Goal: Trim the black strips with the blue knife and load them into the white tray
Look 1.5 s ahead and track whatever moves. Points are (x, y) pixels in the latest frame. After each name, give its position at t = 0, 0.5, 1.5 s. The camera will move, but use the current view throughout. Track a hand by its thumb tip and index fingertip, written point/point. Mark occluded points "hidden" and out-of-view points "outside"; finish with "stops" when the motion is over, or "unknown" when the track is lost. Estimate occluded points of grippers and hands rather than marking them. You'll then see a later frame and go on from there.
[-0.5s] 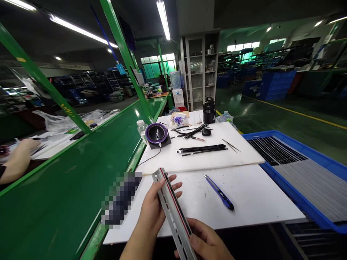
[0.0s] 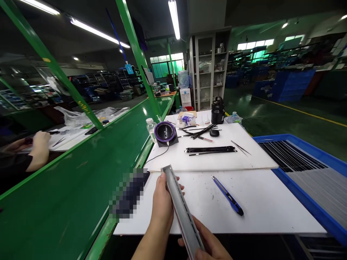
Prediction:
long white plastic shell with red stripe: (183, 214) (182, 213) (158, 198)
left hand: (165, 171)/(176, 176) (159, 170)/(171, 174) (109, 182)/(124, 174)

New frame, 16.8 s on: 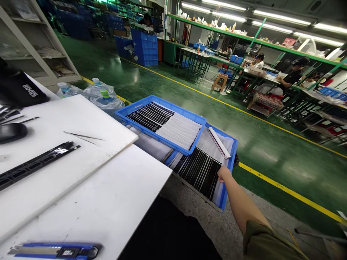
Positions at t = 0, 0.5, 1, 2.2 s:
blue utility knife: (57, 251) (57, 251) hidden (126, 183)

